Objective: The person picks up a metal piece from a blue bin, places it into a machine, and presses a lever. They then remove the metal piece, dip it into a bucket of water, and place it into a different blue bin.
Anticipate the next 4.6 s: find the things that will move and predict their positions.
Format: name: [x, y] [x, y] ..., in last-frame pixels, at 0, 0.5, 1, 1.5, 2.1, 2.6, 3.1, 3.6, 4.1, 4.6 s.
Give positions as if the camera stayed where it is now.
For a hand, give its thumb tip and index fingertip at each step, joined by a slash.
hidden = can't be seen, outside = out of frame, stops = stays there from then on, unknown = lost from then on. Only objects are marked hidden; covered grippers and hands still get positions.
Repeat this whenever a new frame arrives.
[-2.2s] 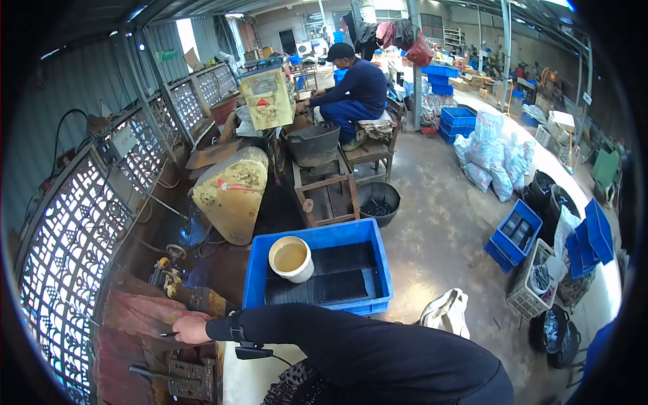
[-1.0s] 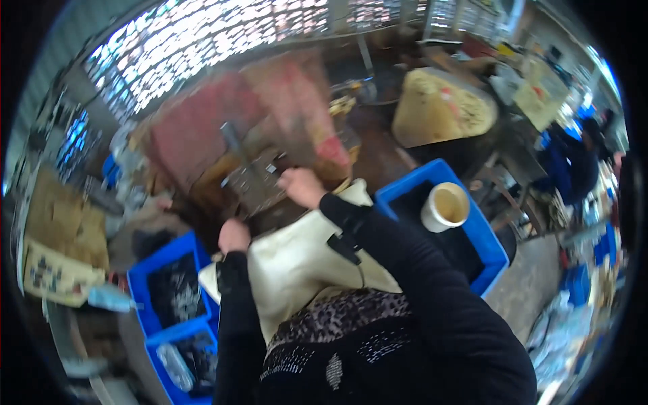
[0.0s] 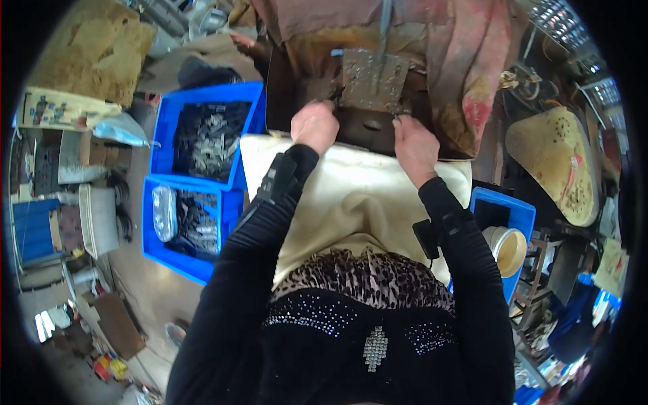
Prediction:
flat dark metal piece: [397, 114] [400, 116] [397, 116] [408, 107] outside stops
right hand: [395, 124]/[399, 125] [396, 122]/[401, 116] [397, 123]/[402, 118] [402, 111]/[409, 111] outside outside stops

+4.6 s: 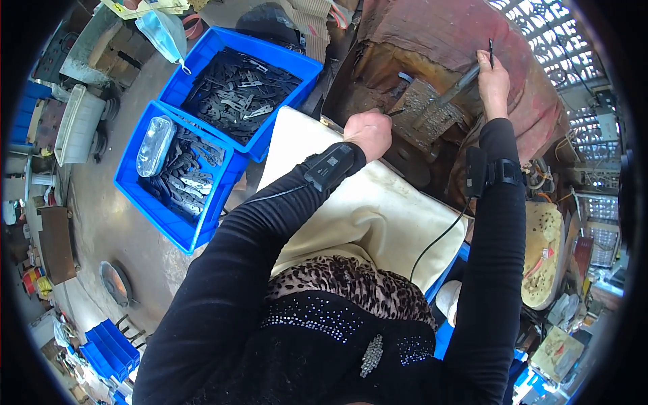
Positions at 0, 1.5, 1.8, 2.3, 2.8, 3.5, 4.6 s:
hinged metal clamp plate with lever handle: [437, 104] [423, 174] [421, 178] [421, 182] [421, 182] [424, 176] [417, 172]
flat dark metal piece: [491, 54] [409, 222] [404, 224] [444, 162] [401, 106] hidden hidden
flat dark metal piece: hidden hidden hidden [425, 141] [451, 158] [396, 225] [391, 227]
left hand: [382, 130]/[383, 129] [376, 113]/[380, 113] [373, 119]/[371, 120] [414, 152]/[408, 150] [384, 119]/[397, 100] [384, 119]/[402, 124] [383, 118]/[399, 119]
right hand: [480, 53]/[480, 53] [400, 222]/[402, 208] [395, 227]/[393, 216] [451, 144]/[445, 140] [441, 171]/[437, 164] [387, 231]/[391, 215] [396, 231]/[398, 215]

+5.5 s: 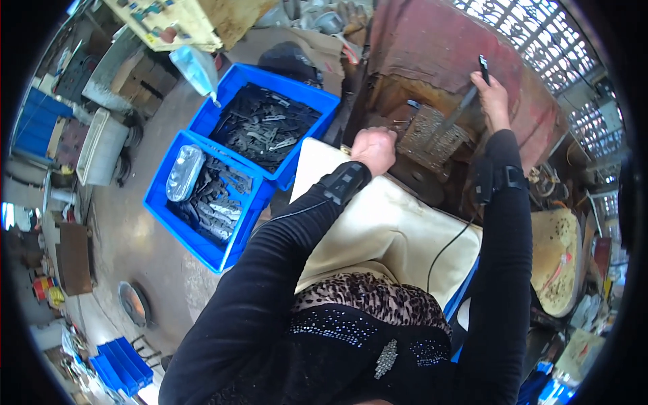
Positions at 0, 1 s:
flat dark metal piece: [484, 70] [452, 168]
right hand: [470, 72]/[470, 72] [449, 179]/[446, 178]

